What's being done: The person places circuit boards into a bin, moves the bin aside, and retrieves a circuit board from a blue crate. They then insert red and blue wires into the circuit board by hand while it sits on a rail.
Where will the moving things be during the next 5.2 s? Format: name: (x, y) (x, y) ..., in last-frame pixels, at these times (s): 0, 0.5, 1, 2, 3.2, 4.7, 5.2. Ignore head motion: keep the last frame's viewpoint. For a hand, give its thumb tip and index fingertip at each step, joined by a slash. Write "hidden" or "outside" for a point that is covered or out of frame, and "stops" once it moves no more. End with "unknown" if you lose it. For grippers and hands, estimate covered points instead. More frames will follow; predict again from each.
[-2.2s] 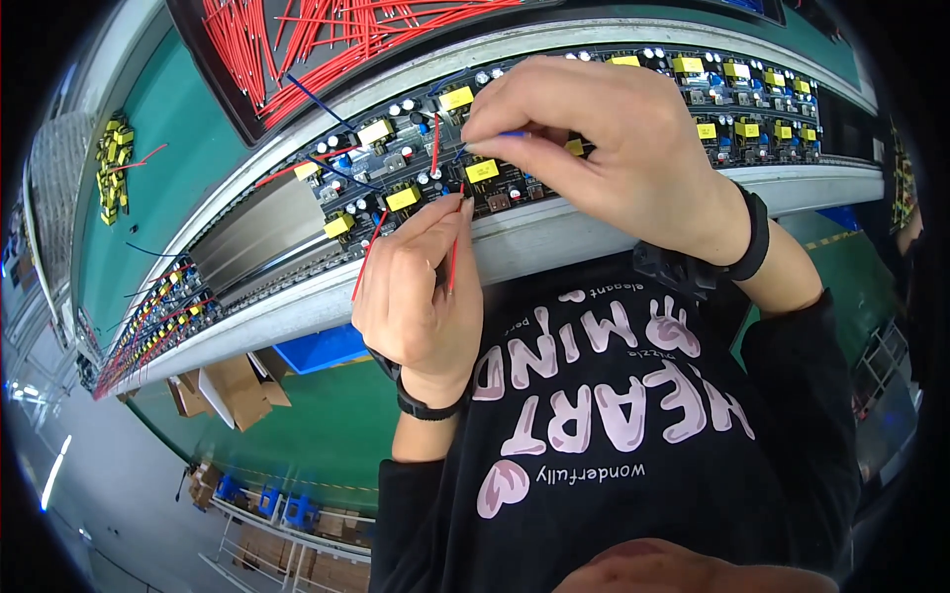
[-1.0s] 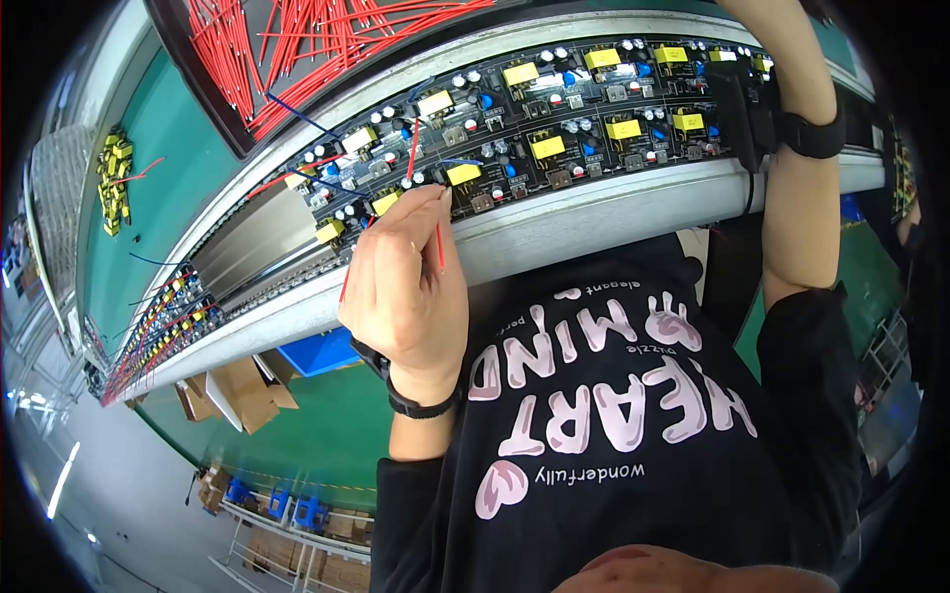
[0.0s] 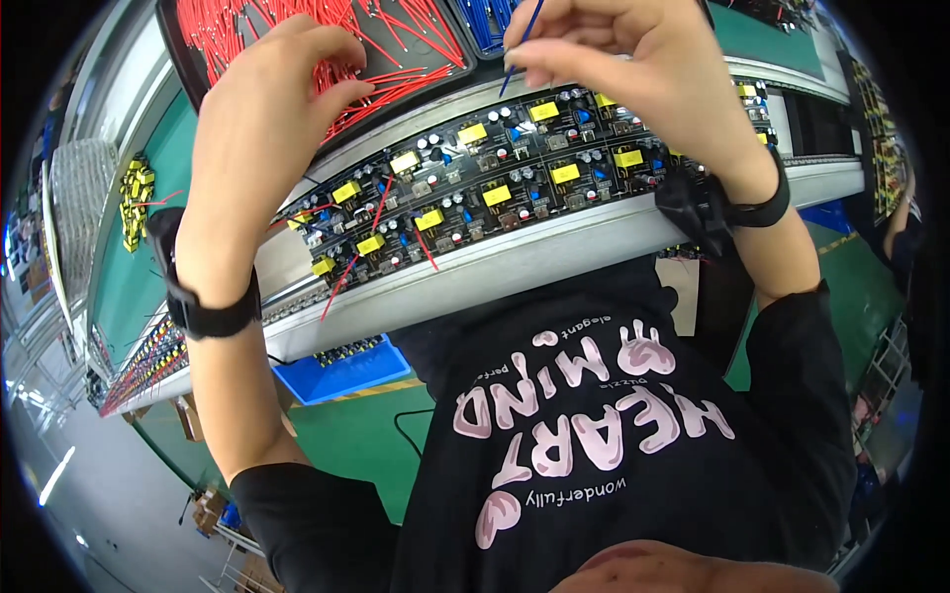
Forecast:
blue wire: (521, 44) (527, 61) (478, 93) (478, 131) (448, 105) stops
red wire: hidden hidden (309, 417) (464, 196) (459, 189) (443, 150) (442, 161)
left hand: (343, 69)/(341, 52) (280, 65)/(285, 46) (335, 309)/(309, 311) (466, 188)/(459, 196) (458, 180)/(452, 186) (445, 149)/(438, 138) (445, 159)/(433, 142)
right hand: (547, 35)/(541, 27) (529, 78)/(526, 64) (481, 103)/(480, 90) (485, 133)/(483, 119) outside outside unknown

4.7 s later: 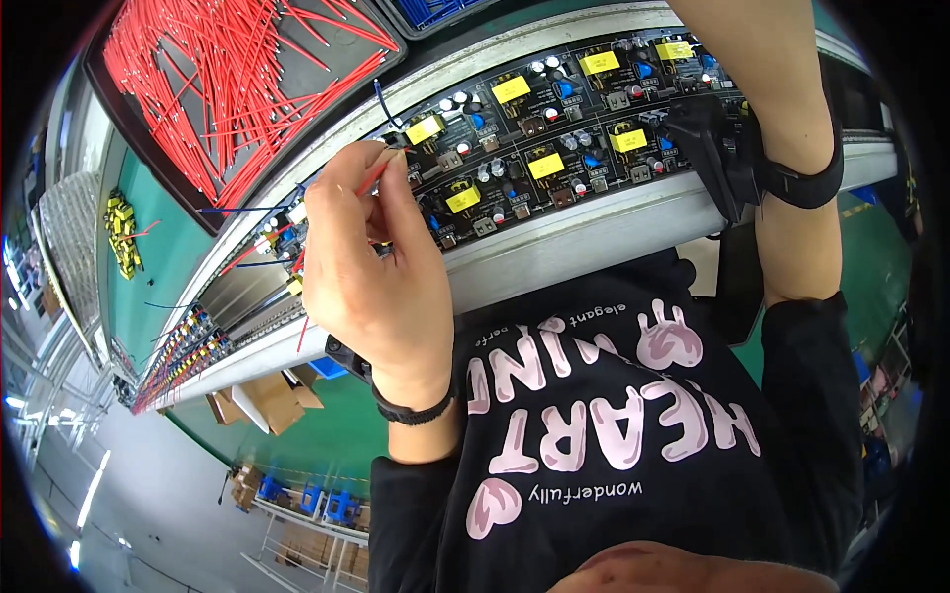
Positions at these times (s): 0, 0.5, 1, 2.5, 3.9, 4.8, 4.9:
red wire: (377, 173) (376, 187) (422, 258) (390, 170) (343, 201) stops
blue wire: hidden hidden hidden hidden (469, 99) (442, 156) (447, 150)
red wire: hidden hidden hidden hidden hidden (180, 97) (165, 109)
left hand: (391, 159)/(377, 151) (393, 170)/(371, 158) (443, 249)/(403, 230) (372, 219)/(375, 184) (226, 102)/(216, 94) (162, 124)/(161, 99) (156, 131)/(156, 112)

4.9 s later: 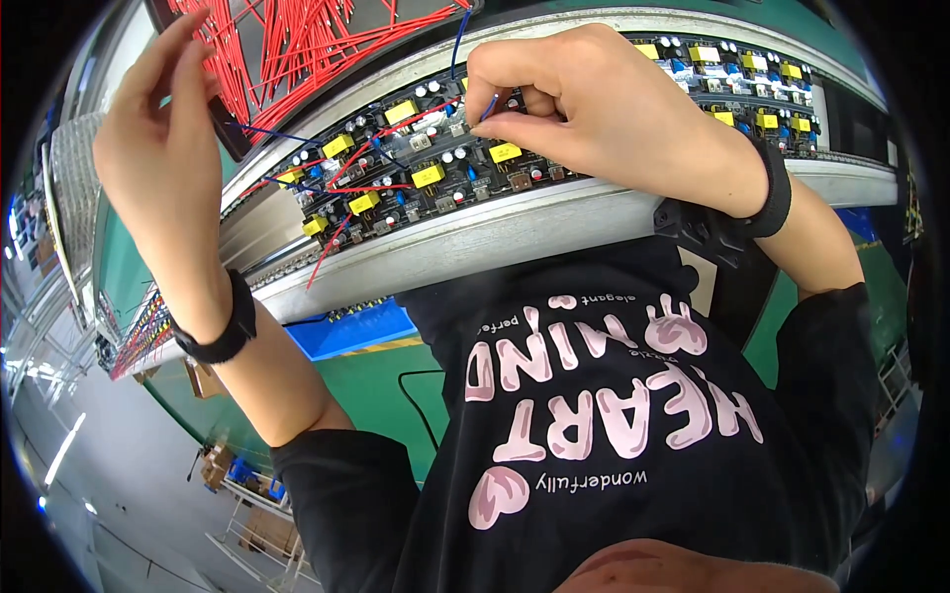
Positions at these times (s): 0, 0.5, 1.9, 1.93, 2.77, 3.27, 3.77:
blue wire: (488, 108) (484, 144) (483, 135) (482, 136) (485, 134) hidden hidden
red wire: (212, 30) (316, 306) (470, 236) stops
left hand: (200, 48)/(201, 32) (356, 254)/(320, 254) (472, 192)/(471, 191) (472, 192)/(472, 191) (471, 197)/(471, 190) stops
right hand: (496, 128)/(487, 114) (492, 139)/(485, 123) (536, 73)/(554, 57) (535, 71)/(553, 55) (554, 160)/(559, 127) (543, 157)/(567, 135) (527, 155)/(547, 132)

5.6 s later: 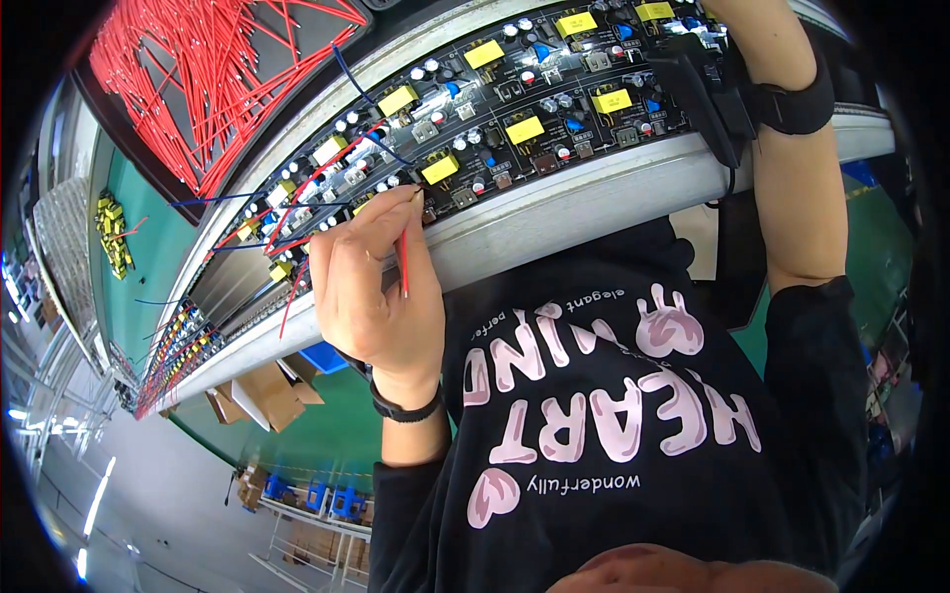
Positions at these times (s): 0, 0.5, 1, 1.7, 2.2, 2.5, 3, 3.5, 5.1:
red wire: (405, 252) (400, 252) (406, 244) (419, 235) stops
blue wire: hidden hidden hidden outside outside (467, 5) (469, 15) (469, 35) hidden
red wire: hidden hidden hidden hidden hidden (154, 98) (111, 143) (191, 128) (493, 80)
left hand: (412, 206)/(404, 207) (408, 211)/(399, 210) (411, 204)/(403, 202) (221, 101)/(209, 84) (193, 104)/(189, 95) (147, 132)/(144, 116) (142, 141)/(137, 118) (236, 115)/(219, 90) (446, 140)/(470, 94)

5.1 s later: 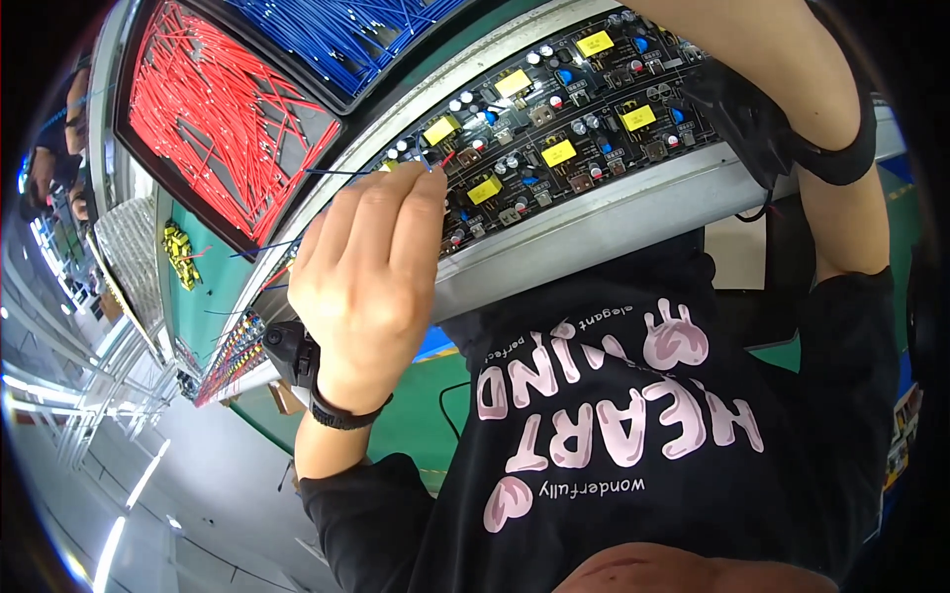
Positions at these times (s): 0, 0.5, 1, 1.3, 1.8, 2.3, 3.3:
red wire: (445, 160) (423, 155) (416, 155) (416, 157) (407, 150) (356, 216) (356, 216)
blue wire: hidden hidden hidden hidden hidden (451, 106) (452, 168)
left hand: (423, 209)/(431, 174) (398, 183)/(401, 181) (396, 188)/(399, 178) (396, 199)/(408, 175) (390, 177)/(397, 159) (224, 188)/(212, 178) (202, 224)/(195, 212)

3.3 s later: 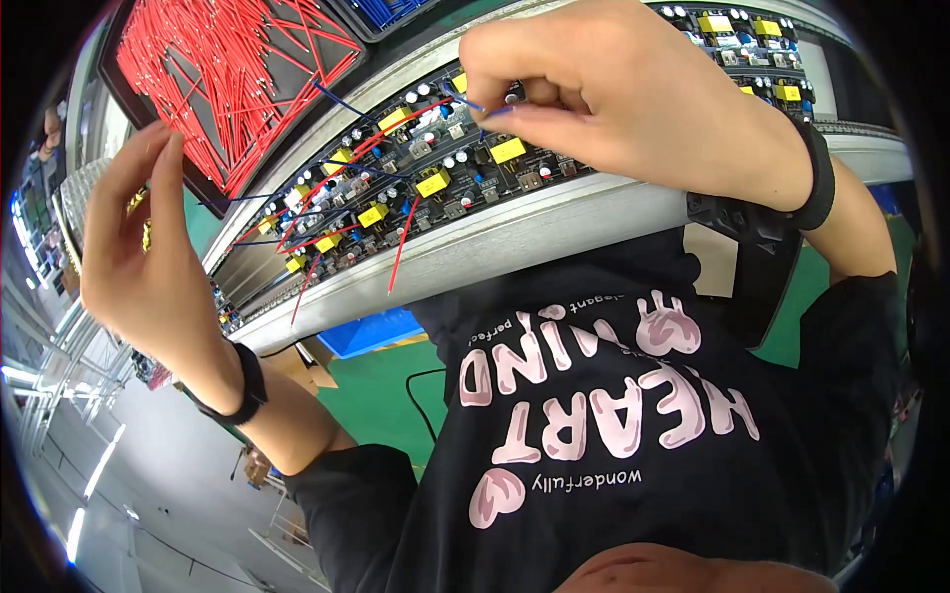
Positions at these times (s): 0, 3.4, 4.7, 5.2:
blue wire: (497, 113) (493, 198) stops
red wire: hidden (485, 178) (467, 183) (489, 203)
left hand: (172, 149)/(166, 133) (468, 228)/(467, 215) (444, 196)/(456, 164) (459, 196)/(474, 160)

